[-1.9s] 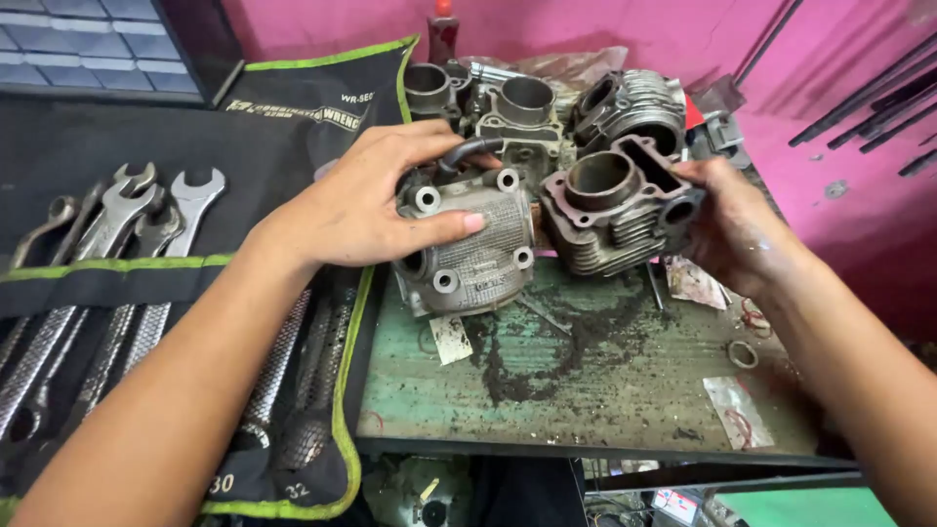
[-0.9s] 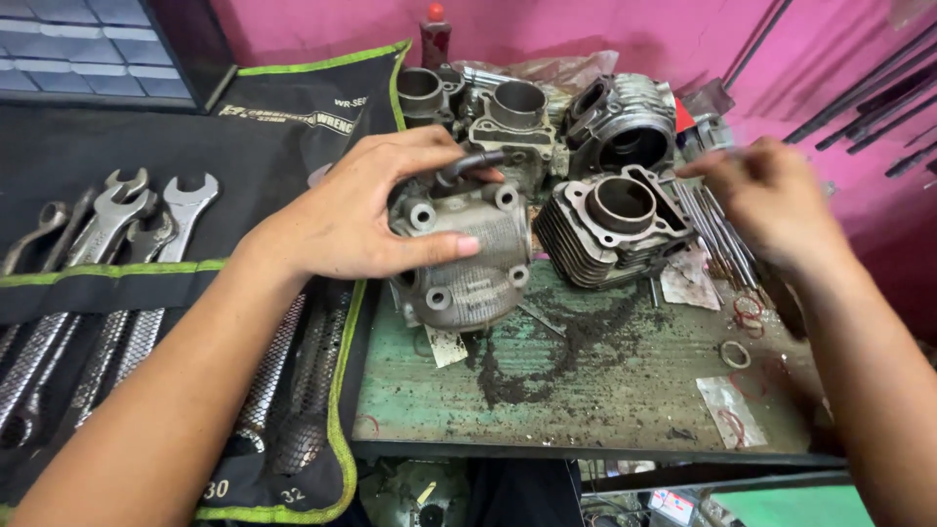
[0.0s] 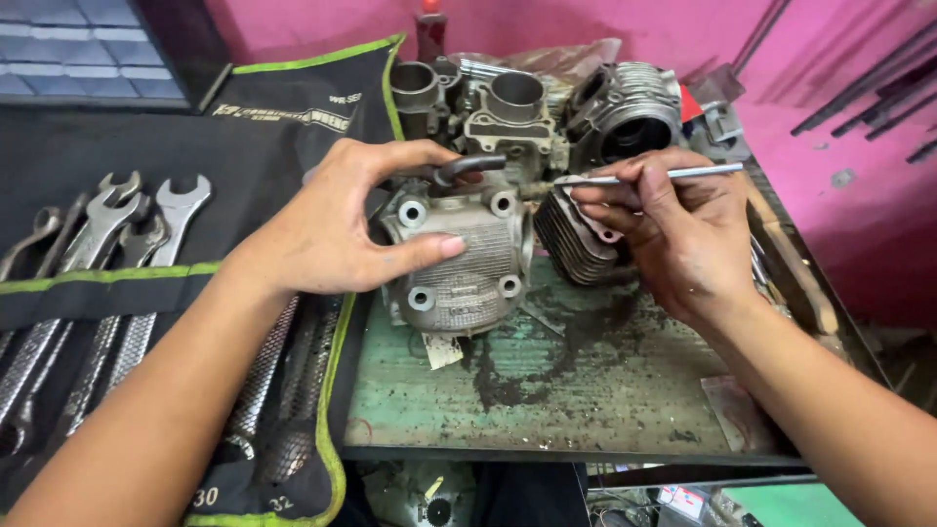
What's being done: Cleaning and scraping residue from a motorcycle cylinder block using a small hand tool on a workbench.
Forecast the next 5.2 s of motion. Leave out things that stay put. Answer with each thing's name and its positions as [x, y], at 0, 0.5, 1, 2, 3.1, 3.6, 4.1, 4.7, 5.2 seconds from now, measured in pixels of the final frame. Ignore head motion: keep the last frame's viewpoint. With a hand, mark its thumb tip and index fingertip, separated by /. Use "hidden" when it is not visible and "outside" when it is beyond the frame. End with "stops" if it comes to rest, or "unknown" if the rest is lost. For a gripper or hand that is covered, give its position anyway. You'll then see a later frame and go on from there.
thin silver-handled brush: [637, 177] [656, 136] [618, 119] [666, 161] [616, 211] [616, 241] [616, 241] [636, 184] [644, 182]
left hand: [454, 250]/[458, 160] [461, 299]/[463, 140] [461, 308]/[460, 143] [450, 291]/[448, 155] [448, 291]/[441, 150] [447, 290]/[442, 151] [446, 288]/[442, 149] [448, 292]/[446, 155] [447, 285]/[439, 149]
right hand: [649, 171]/[630, 177] [668, 123]/[647, 131] [574, 122]/[560, 141] [664, 151]/[651, 156] [587, 211]/[577, 235] [621, 229]/[586, 255] [630, 237]/[587, 262] [614, 179]/[605, 208] [625, 179]/[606, 205]

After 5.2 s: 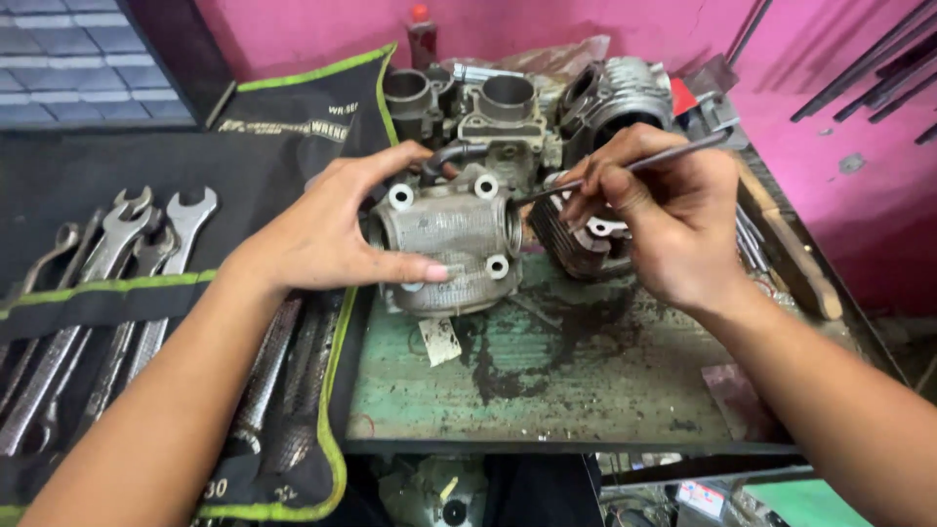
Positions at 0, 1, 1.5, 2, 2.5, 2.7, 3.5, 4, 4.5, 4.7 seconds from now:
thin silver-handled brush: [621, 170] [587, 255] [587, 255] [605, 234] [596, 245] [592, 243] [585, 239] [609, 173] [607, 199] [580, 236]
right hand: [601, 167]/[586, 195] [599, 284]/[557, 258] [593, 264]/[552, 251] [617, 216]/[567, 235] [599, 232]/[554, 244] [606, 235]/[558, 241] [596, 231]/[560, 249] [591, 170]/[584, 193] [585, 193]/[563, 225] [576, 231]/[550, 255]

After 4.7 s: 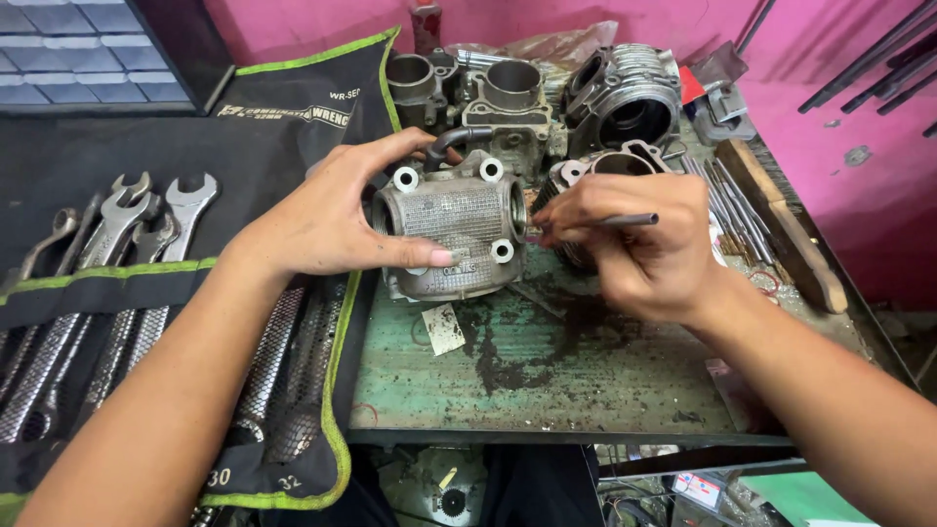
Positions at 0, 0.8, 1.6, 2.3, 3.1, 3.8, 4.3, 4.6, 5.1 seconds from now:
grey cylinder head with black hose: [451, 224] [452, 227] [452, 226] [453, 224] [451, 221] [447, 229] [460, 247] [451, 236] [467, 228]
thin silver-handled brush: [589, 224] [615, 188] [629, 185] [625, 183] [618, 183] [580, 251] [648, 265] [600, 258] [671, 227]
left hand: [442, 266]/[433, 136] [442, 268]/[433, 136] [442, 266]/[433, 137] [442, 267]/[436, 137] [416, 167]/[435, 137] [446, 267]/[439, 140] [458, 292]/[469, 163] [455, 298]/[457, 144] [482, 317]/[473, 145]
right hand: [585, 218]/[558, 243] [607, 176]/[565, 213] [604, 185]/[591, 217] [620, 180]/[605, 195] [595, 177]/[587, 187] [571, 259]/[561, 258] [640, 252]/[622, 271] [596, 269]/[604, 259] [640, 250]/[641, 225]

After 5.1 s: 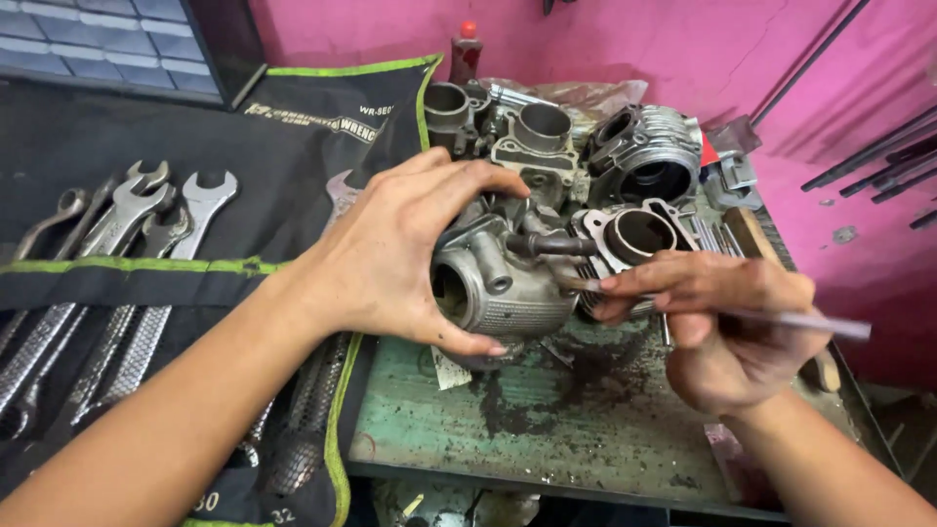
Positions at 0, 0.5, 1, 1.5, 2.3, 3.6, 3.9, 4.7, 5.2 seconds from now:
grey cylinder head with black hose: [501, 272] [507, 277] [512, 284] [518, 286] [530, 266] [496, 248] [494, 248] [502, 259] [504, 257]
thin silver-handled brush: [714, 307] [709, 301] [701, 301] [699, 287] [725, 248] [654, 264] [639, 273] [669, 258] [683, 230]
left hand: [503, 363]/[520, 194] [503, 370]/[523, 201] [507, 381]/[535, 215] [514, 374]/[539, 215] [530, 336]/[511, 206] [495, 318]/[506, 203] [495, 316]/[503, 202] [495, 325]/[520, 210] [497, 323]/[522, 207]
right hand: [684, 327]/[681, 298] [658, 302]/[647, 296] [638, 304]/[629, 308] [635, 281]/[640, 299] [732, 258]/[686, 258] [637, 274]/[609, 266] [610, 267]/[597, 276] [624, 255]/[608, 272] [652, 233]/[626, 257]

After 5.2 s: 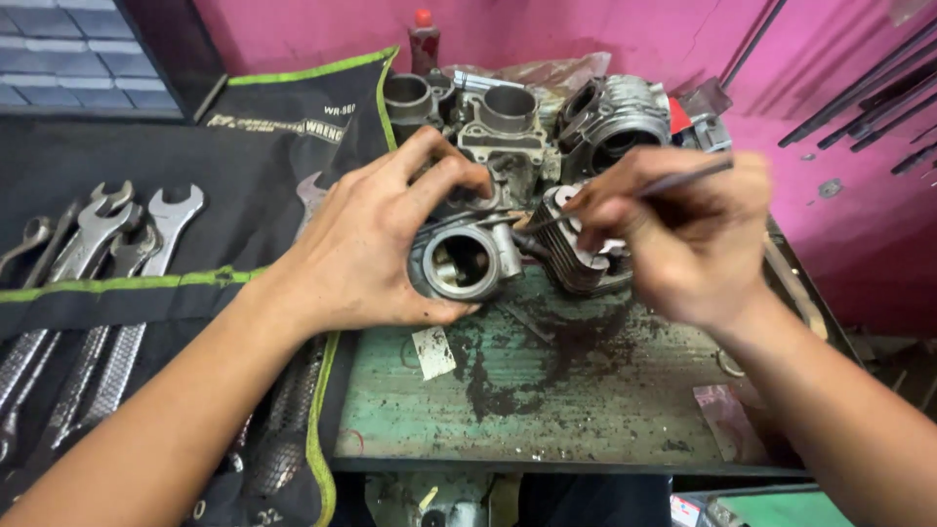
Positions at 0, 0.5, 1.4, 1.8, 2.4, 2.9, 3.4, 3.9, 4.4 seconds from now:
grey cylinder head with black hose: [468, 240] [466, 235] [463, 235] [465, 228] [468, 233] [455, 236] [465, 250] [468, 258] [465, 260]
thin silver-handled brush: [637, 192] [633, 166] [605, 190] [592, 201] [621, 195] [627, 201] [648, 202] [646, 210] [627, 206]
left hand: [471, 308]/[479, 187] [470, 306]/[484, 177] [469, 312]/[480, 159] [475, 300]/[481, 157] [473, 313]/[476, 156] [447, 320]/[465, 157] [451, 331]/[487, 178] [457, 333]/[494, 188] [457, 335]/[490, 190]
right hand: [608, 199]/[585, 226] [617, 145]/[613, 164] [590, 182]/[592, 184] [573, 194]/[595, 195] [584, 193]/[624, 200] [599, 192]/[642, 199] [615, 186]/[656, 202] [622, 201]/[646, 210] [581, 193]/[604, 215]

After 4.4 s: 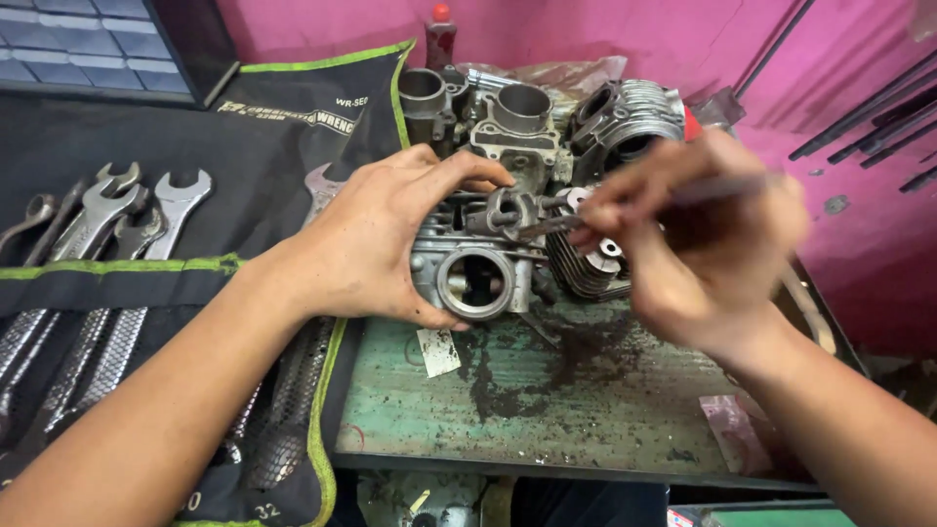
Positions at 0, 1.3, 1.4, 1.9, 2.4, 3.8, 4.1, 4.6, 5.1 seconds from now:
grey cylinder head with black hose: [477, 256] [471, 244] [467, 241] [470, 250] [445, 240] [451, 242] [457, 249] [461, 256] [460, 258]
thin silver-handled brush: [651, 205] [703, 26] [731, 47] [669, 279] [626, 318] [593, 294] [598, 297] [613, 269] [622, 270]
left hand: [465, 332]/[507, 186] [449, 318]/[493, 183] [454, 316]/[487, 178] [453, 329]/[492, 189] [414, 310]/[447, 174] [418, 308]/[468, 176] [415, 317]/[472, 186] [417, 324]/[479, 193] [413, 323]/[480, 196]
right hand: [604, 191]/[627, 214] [618, 45]/[661, 69] [652, 32]/[692, 72] [637, 285]/[666, 310] [585, 313]/[629, 331] [559, 277]/[592, 314] [556, 282]/[587, 312] [567, 274]/[604, 296] [574, 271]/[622, 294]

